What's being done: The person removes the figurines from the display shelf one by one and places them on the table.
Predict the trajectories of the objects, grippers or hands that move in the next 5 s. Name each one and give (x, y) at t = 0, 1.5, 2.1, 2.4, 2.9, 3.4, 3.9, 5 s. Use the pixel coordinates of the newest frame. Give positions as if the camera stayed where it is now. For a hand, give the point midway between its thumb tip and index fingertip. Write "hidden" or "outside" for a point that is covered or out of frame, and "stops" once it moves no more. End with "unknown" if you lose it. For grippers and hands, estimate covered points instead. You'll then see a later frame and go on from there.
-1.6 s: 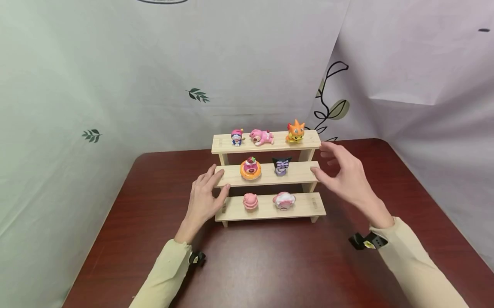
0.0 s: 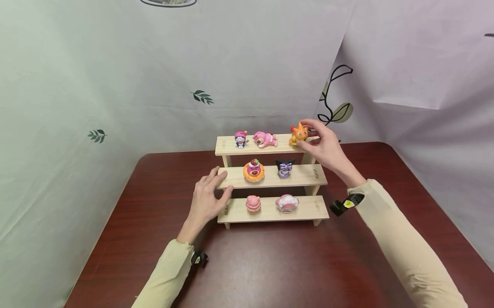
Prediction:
orange spiky-headed figurine: (299, 134) (299, 139) (298, 151) (297, 158) (291, 171) (284, 188) (273, 203) (252, 236)
right hand: (297, 132) (296, 138) (294, 151) (293, 157) (288, 171) (280, 187) (268, 203) (246, 240)

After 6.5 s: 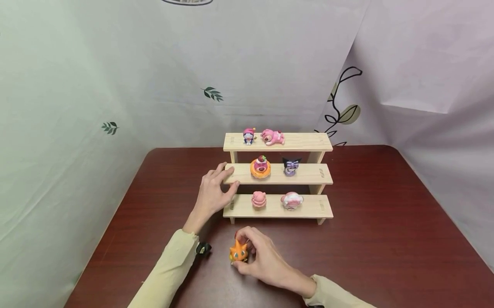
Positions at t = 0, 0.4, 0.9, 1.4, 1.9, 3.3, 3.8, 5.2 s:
orange spiky-headed figurine: (239, 252) (235, 253) (231, 254) (230, 255) (228, 257) stops
right hand: (232, 257) (227, 259) (224, 261) (222, 263) (219, 266) (220, 265) (225, 256) (251, 222)

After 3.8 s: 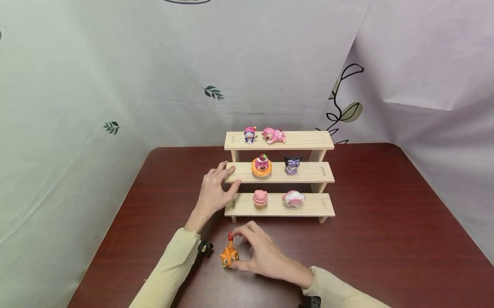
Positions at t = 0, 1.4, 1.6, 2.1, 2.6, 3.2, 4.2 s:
right hand: (227, 255) (252, 220) (254, 219) (259, 208) (270, 194) (276, 180) (288, 154)

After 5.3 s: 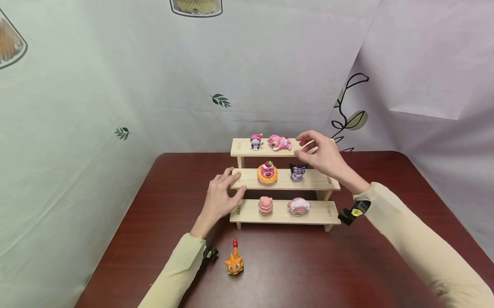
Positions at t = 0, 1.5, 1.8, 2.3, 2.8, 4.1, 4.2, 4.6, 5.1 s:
pink lying bear figurine: (279, 143) (279, 143) (279, 143) (279, 143) (279, 143) (282, 144) (283, 144) (284, 147) (286, 157)
right hand: (295, 146) (285, 142) (282, 142) (280, 143) (280, 143) (285, 145) (285, 146) (286, 149) (288, 158)

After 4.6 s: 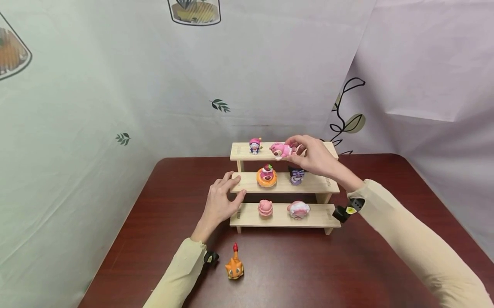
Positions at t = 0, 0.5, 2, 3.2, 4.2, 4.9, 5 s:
pink lying bear figurine: (283, 151) (285, 160) (286, 209) (278, 234) (274, 244) (268, 253) (268, 254)
right hand: (285, 152) (287, 161) (288, 213) (280, 238) (274, 248) (268, 258) (267, 259)

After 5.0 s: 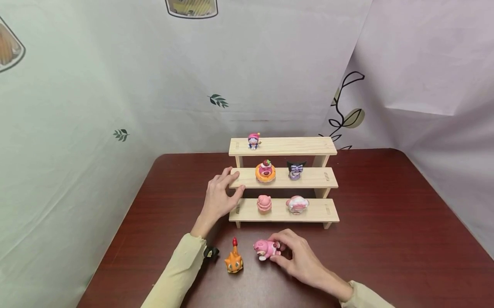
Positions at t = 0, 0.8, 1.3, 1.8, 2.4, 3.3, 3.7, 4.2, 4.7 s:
pink lying bear figurine: (266, 249) (262, 255) (260, 257) stops
right hand: (266, 255) (261, 260) (261, 261) (259, 262) (258, 264) (258, 265) (258, 264) (267, 253) (269, 247)

